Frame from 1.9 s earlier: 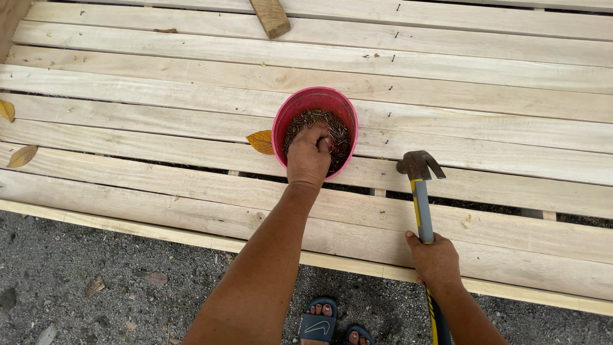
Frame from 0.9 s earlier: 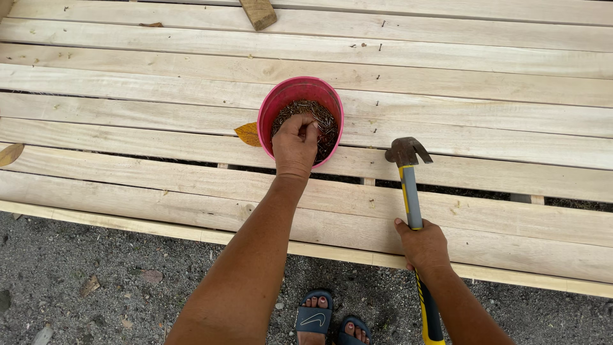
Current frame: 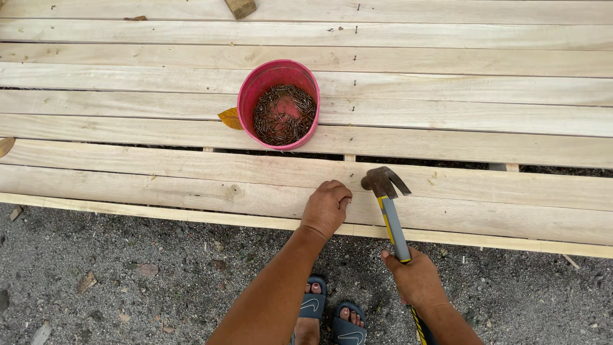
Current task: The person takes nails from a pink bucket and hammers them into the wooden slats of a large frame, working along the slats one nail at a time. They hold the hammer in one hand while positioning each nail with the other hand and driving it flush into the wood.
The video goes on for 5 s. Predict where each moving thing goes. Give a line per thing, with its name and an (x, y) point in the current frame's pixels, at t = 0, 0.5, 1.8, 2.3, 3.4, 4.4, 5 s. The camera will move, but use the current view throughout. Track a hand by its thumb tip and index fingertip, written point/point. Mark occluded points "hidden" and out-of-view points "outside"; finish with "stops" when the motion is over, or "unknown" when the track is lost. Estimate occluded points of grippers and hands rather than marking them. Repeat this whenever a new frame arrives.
claw hammer with gray and yellow handle: (391, 218) (392, 235) (394, 239) (391, 243) (402, 248) (388, 239) (392, 240)
left hand: (346, 198)/(349, 197) (348, 200)/(350, 199) (329, 202)/(332, 201) (327, 205)/(333, 203) stops
right hand: (381, 252)/(388, 262) (385, 272)/(394, 279) (386, 271)/(393, 275) (383, 274)/(390, 283) (383, 266)/(385, 275) (386, 270)/(394, 275) (386, 266)/(389, 273)

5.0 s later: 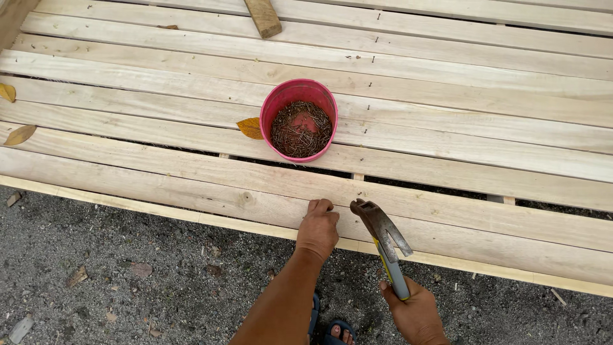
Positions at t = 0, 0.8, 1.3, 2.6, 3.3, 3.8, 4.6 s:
claw hammer with gray and yellow handle: (389, 259) (383, 231) (378, 210) (321, 153) (260, 145) (250, 160) (273, 194)
pink bucket of nails: (299, 121) (299, 123) (299, 131) (259, 91) (201, 72) (184, 70) (176, 59)
left hand: (331, 223)/(336, 222) (318, 157)/(324, 142) (311, 154)/(317, 143) (272, 120)/(275, 111) (225, 100)/(227, 97) (209, 96)/(207, 92) (240, 168)/(241, 167)
right hand: (382, 284)/(384, 292) (370, 260)/(372, 274) (360, 237)/(365, 255) (315, 183)/(327, 196) (251, 171)/(263, 185) (238, 185)/(250, 199) (260, 224)/(274, 235)

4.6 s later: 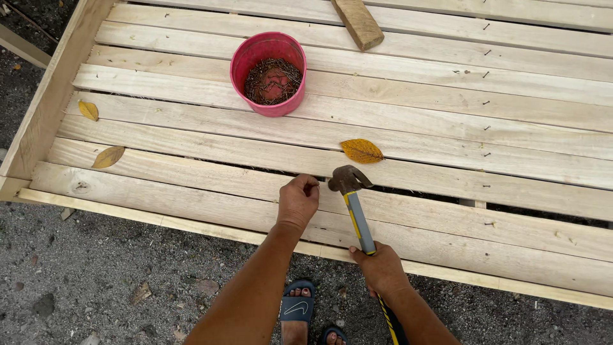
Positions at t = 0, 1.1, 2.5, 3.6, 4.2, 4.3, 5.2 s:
claw hammer with gray and yellow handle: (357, 215) (365, 249) (366, 258) (367, 249) (370, 258) (363, 259) (379, 264)
small metal nail: (310, 191) (326, 228) stops
left hand: (317, 186)/(317, 185) (326, 218)/(328, 220) (326, 221)/(327, 222) (308, 212)/(311, 212) (307, 217)/(314, 215) stops
right hand: (349, 248)/(358, 258) (356, 283)/(365, 289) (358, 289)/(365, 299) (357, 280)/(363, 291) (356, 281)/(365, 288) (357, 294)/(366, 299) (358, 273)/(363, 270)

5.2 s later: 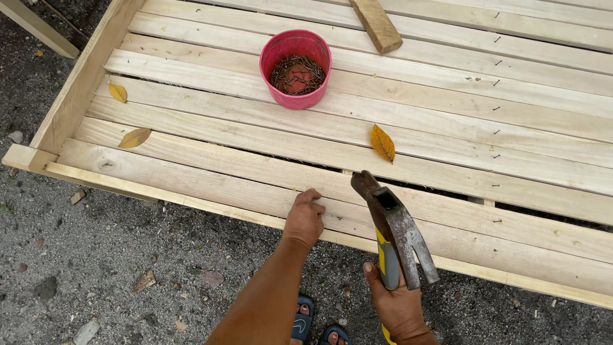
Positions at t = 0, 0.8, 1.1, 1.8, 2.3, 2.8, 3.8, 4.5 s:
claw hammer with gray and yellow handle: (388, 257) (375, 256) (368, 256) (359, 184) (354, 186) (351, 190) (368, 207) (380, 219)
small metal nail: hidden hidden hidden hidden hidden hidden (326, 115) (338, 191)
left hand: (317, 213)/(323, 211) (320, 213)/(325, 211) (317, 215)/(324, 211) (299, 114)/(305, 109) (310, 114)/(318, 104) (318, 116)/(323, 114) (326, 118)/(325, 113) (342, 193)/(343, 193)
right hand: (368, 264)/(371, 262) (369, 279)/(375, 284) (366, 284)/(374, 286) (343, 210)/(349, 225) (341, 209)/(350, 221) (342, 211)/(351, 221) (361, 232)/(372, 240) (374, 248)/(385, 254)

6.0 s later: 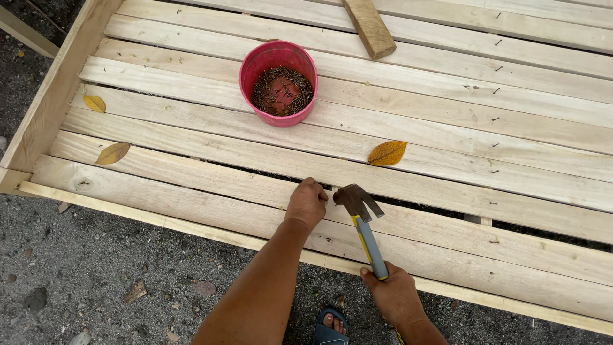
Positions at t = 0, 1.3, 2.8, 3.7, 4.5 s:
claw hammer with gray and yellow handle: (369, 240) (369, 205) (371, 202) (379, 215) (378, 213)
left hand: (321, 200)/(323, 200) (299, 124)/(307, 113) (296, 114)/(297, 105) (330, 161)/(335, 161) (341, 175)/(340, 175)
right hand: (362, 271)/(369, 281) (357, 233)/(369, 240) (358, 227)/(372, 237) (369, 241)/(383, 249) (370, 240)/(381, 248)

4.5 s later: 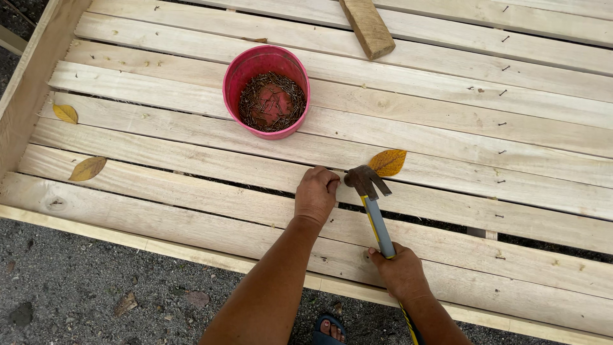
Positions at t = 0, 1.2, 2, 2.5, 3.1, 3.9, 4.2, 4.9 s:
claw hammer with gray and yellow handle: (376, 220) (371, 220) (368, 217) (369, 225) (377, 187) (379, 178) (379, 176) (379, 172)
left hand: (337, 182)/(336, 182) (324, 185)/(325, 184) (322, 186)/(323, 184) (322, 187)/(324, 185) (297, 121)/(302, 113) (302, 111)/(305, 110) (296, 107)/(301, 103) (294, 110)/(296, 108)
right hand: (368, 250)/(380, 257) (365, 250)/(374, 259) (363, 248)/(372, 257) (365, 254)/(375, 263) (364, 216)/(373, 224) (366, 201)/(375, 214) stops

